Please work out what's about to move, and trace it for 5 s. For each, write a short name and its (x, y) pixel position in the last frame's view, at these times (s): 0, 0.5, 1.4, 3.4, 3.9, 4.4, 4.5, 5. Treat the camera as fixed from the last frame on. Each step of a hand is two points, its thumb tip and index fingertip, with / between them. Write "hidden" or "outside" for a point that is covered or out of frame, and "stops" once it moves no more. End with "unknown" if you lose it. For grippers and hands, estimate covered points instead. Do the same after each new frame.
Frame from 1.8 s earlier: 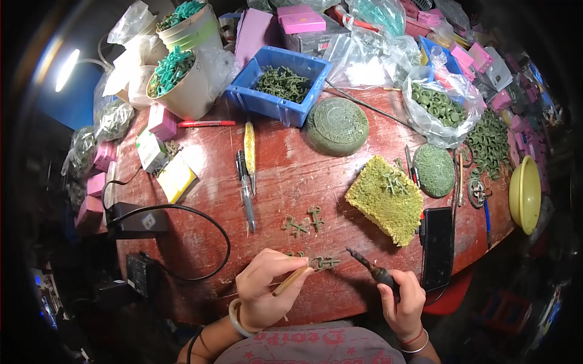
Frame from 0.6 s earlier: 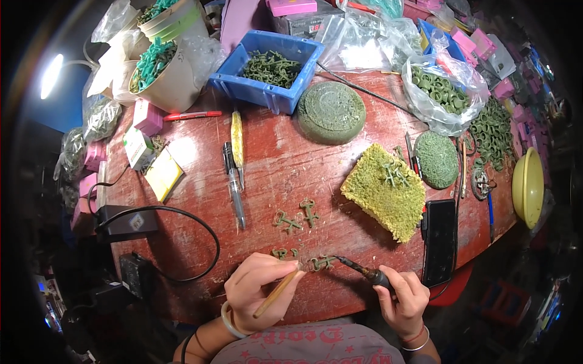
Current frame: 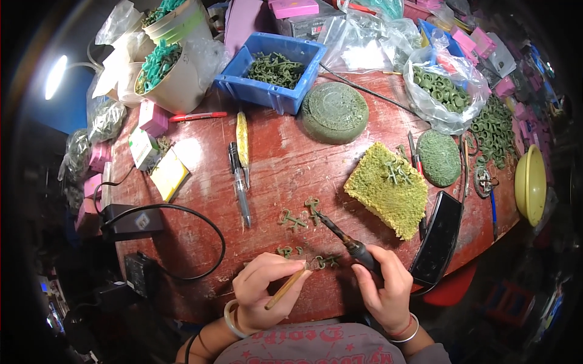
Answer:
black soldering iron: (353, 247) (367, 257) (365, 276) (361, 278) (362, 278) hidden hidden hidden
wooden-handled brush: (285, 287) (274, 306) stops
left hand: (302, 273)/(300, 265) (304, 289)/(297, 280) (304, 284)/(299, 276) stops
right hand: (355, 268)/(365, 246) (369, 271)/(378, 254) (370, 287)/(378, 268) stops

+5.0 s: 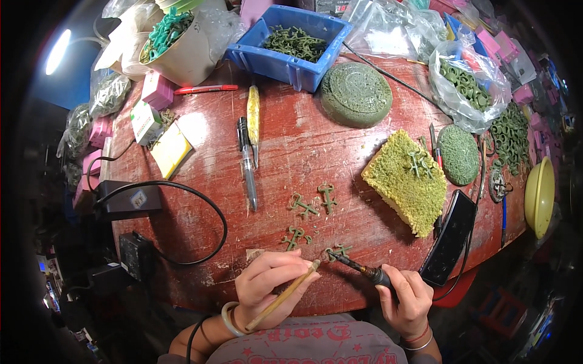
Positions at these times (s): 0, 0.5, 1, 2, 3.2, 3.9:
black soldering iron: hidden (372, 272) (375, 256) (350, 221) (378, 266) (360, 275)
wooden-handled brush: (282, 297) (282, 295) (282, 293) (235, 257) (269, 256) (258, 237)
small green wax ornament: (338, 251) (338, 251) (338, 251) (338, 251) (303, 262) (297, 255)

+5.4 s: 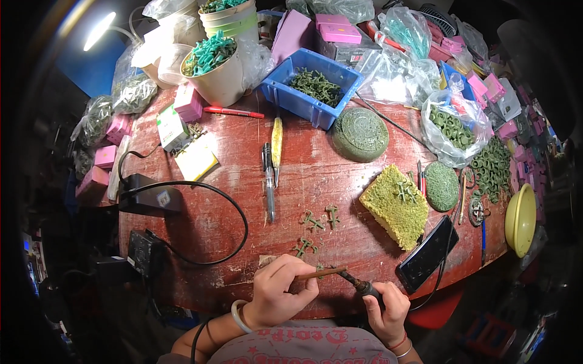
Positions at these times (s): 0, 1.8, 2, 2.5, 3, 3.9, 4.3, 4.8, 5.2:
black soldering iron: (362, 286) (363, 286) (363, 286) (362, 286) (355, 286) (353, 287) (354, 287) (367, 277) (370, 273)
wooden-handled brush: (314, 275) (314, 275) (309, 269) (296, 257) (295, 251) (297, 254) (297, 254) (289, 245) (290, 243)

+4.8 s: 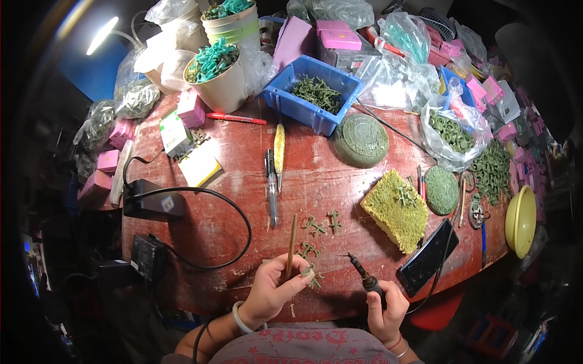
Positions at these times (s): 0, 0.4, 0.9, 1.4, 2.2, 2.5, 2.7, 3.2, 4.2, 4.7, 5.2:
wooden-handled brush: (291, 249) (292, 247) (291, 245) (296, 277) (305, 284) (289, 254) (267, 253) (262, 254) (319, 253) (319, 253) (321, 267)
small green wax ornament: (313, 277) (314, 276) (314, 274) (319, 289) (317, 286) (304, 274) (279, 271) (271, 269) hidden hidden hidden
left hand: (307, 278)/(306, 271) (307, 278)/(308, 270) (305, 274)/(307, 265) (314, 287)/(316, 284) (312, 287)/(315, 279) (301, 277)/(298, 272) (275, 272)/(273, 271) (263, 270)/(259, 267) (308, 259)/(311, 251) (309, 261)/(310, 254) (310, 276)/(309, 269)

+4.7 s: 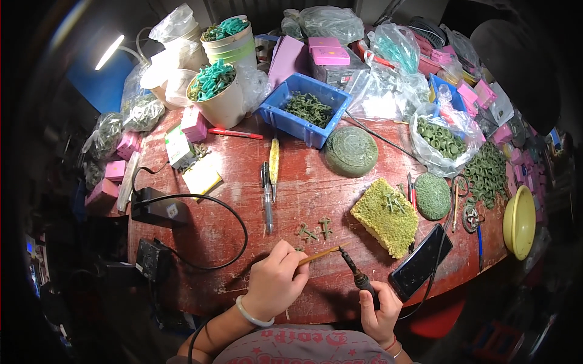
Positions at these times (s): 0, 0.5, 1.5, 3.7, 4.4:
wooden-handled brush: (312, 258) (314, 271) (283, 237) (287, 238) (287, 238)
small green wax ornament: (296, 256) (296, 256) (296, 256) (295, 255) (314, 287)
left hand: (303, 266)/(304, 260) (305, 280)/(304, 274) (263, 254)/(263, 243) (286, 265)/(286, 263) (302, 292)/(305, 287)

